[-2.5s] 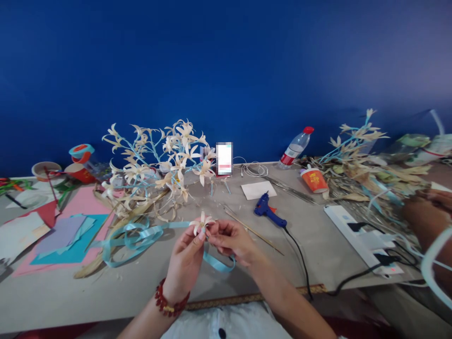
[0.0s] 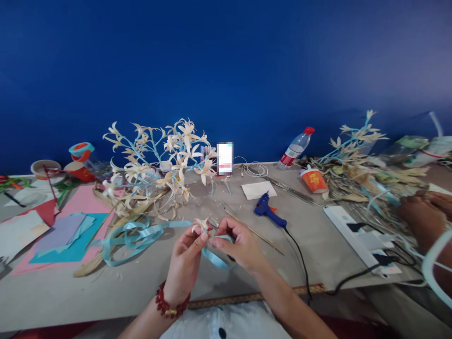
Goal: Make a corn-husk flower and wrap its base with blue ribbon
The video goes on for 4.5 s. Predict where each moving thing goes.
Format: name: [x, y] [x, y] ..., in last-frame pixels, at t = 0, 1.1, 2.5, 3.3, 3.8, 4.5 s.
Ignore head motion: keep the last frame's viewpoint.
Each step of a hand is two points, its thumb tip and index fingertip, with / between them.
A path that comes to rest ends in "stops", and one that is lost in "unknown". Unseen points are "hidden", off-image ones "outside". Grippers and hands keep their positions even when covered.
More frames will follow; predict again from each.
right hand: [210, 239]/[222, 239] [213, 239]/[218, 246] [209, 241]/[214, 245] stops

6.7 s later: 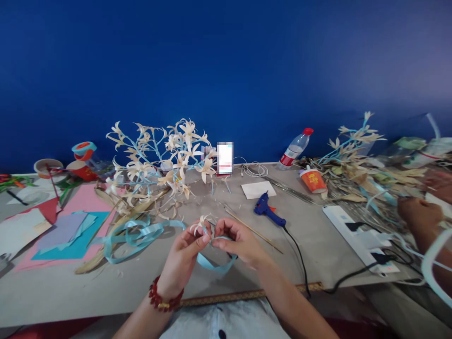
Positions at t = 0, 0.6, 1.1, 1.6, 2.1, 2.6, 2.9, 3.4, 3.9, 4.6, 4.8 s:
cream corn-husk flower: [203, 225] [205, 223] [205, 220] [204, 221] [204, 223] [205, 221] [205, 222] [202, 228] [193, 255] [181, 304] [186, 306]
left hand: [210, 235]/[207, 239] [209, 234]/[212, 237] [209, 233]/[207, 233] [209, 234]/[208, 236] [207, 235]/[208, 240] [209, 233]/[208, 233] [208, 233]/[206, 237] [208, 239]/[207, 243] [202, 253]/[207, 251] [178, 272]/[193, 270] [182, 272]/[192, 276]
right hand: [211, 243]/[220, 237] [210, 244]/[213, 243] [210, 239]/[216, 242] [210, 242]/[217, 239] [209, 243]/[213, 245] [212, 240]/[216, 245] [210, 241]/[214, 246] [212, 243]/[214, 248] [217, 252]/[217, 254] [237, 251]/[236, 244] [240, 249]/[238, 242]

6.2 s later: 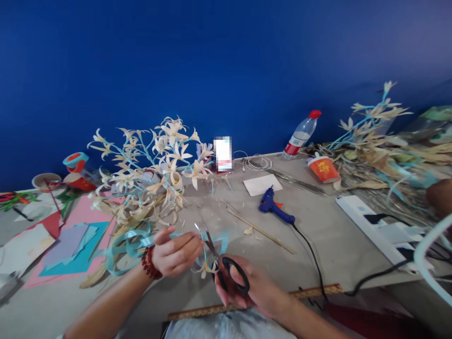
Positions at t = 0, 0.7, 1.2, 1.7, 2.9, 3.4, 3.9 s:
cream corn-husk flower: [206, 267] [205, 266] [205, 270] [206, 270] [206, 279] stops
left hand: [193, 243]/[201, 251] [194, 241]/[201, 250] [195, 245]/[202, 254] [195, 248]/[204, 251] [195, 254]/[204, 258] [194, 253]/[204, 257] [198, 251]/[208, 253]
right hand: [231, 264]/[218, 283] [222, 264]/[218, 276] [218, 270]/[220, 281] [219, 271]/[221, 281] [223, 280]/[219, 288] [223, 273]/[220, 287] [222, 273]/[220, 288]

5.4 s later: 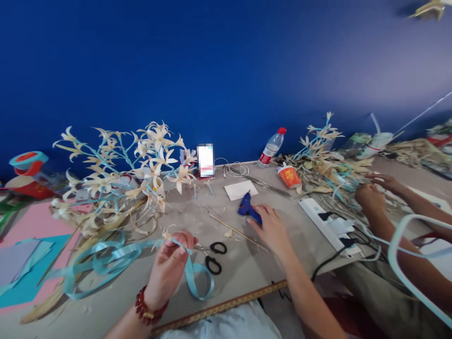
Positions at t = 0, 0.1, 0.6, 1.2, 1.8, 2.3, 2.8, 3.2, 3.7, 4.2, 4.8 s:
cream corn-husk flower: [168, 236] [168, 236] [163, 237] [155, 244] [157, 245] [157, 246] [157, 246] [156, 246] [155, 247] [154, 246] [153, 243]
blue hot glue gun: [248, 208] [247, 207] [263, 195] [225, 266] [225, 265] [225, 265] [227, 266] [227, 266] [227, 267] [227, 272] [231, 262]
left hand: [184, 247]/[184, 250] [185, 247]/[185, 250] [183, 244]/[182, 247] [176, 251]/[177, 252] [177, 252]/[178, 254] [177, 255]/[178, 256] [177, 255]/[179, 256] [177, 254]/[179, 255] [175, 253]/[177, 255] [175, 252]/[176, 254] [172, 251]/[173, 252]
right hand: [249, 219]/[249, 212] [252, 217]/[252, 208] [259, 200]/[253, 205] [224, 283]/[223, 252] [223, 280]/[222, 254] [224, 282]/[222, 254] [223, 281]/[223, 253] [223, 282]/[221, 255] [223, 282]/[221, 258] [222, 284]/[219, 266] [226, 270]/[225, 256]

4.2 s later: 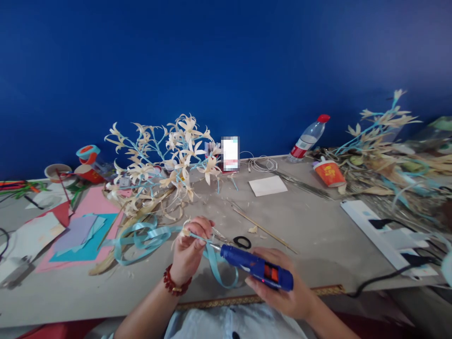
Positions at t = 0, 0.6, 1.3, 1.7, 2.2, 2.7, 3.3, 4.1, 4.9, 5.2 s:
cream corn-husk flower: [185, 231] [184, 228] [191, 227] [190, 225] [192, 219] [192, 219] [195, 220] [193, 224] [191, 229] [190, 229]
blue hot glue gun: [258, 267] [261, 258] [272, 206] stops
thin husk-wrapped stick: [263, 230] [263, 230] [263, 230] [258, 225] [258, 224] [248, 248] [248, 248] [244, 248] [236, 249] [234, 249]
left hand: [204, 239]/[204, 241] [201, 238]/[202, 239] [208, 237]/[208, 238] [207, 234]/[206, 236] [207, 227]/[205, 229] [209, 227]/[207, 228] [211, 230]/[208, 228] [210, 232]/[207, 230] [208, 237]/[204, 237] [207, 238]/[205, 238]
right hand: [250, 277]/[247, 260] [254, 265]/[252, 251] [272, 214]/[276, 206] [254, 221]/[253, 224] [258, 226]/[253, 225] [246, 247]/[242, 249] [249, 247]/[243, 248] [251, 250]/[244, 250] [246, 252]/[242, 255] [244, 253]/[243, 258]

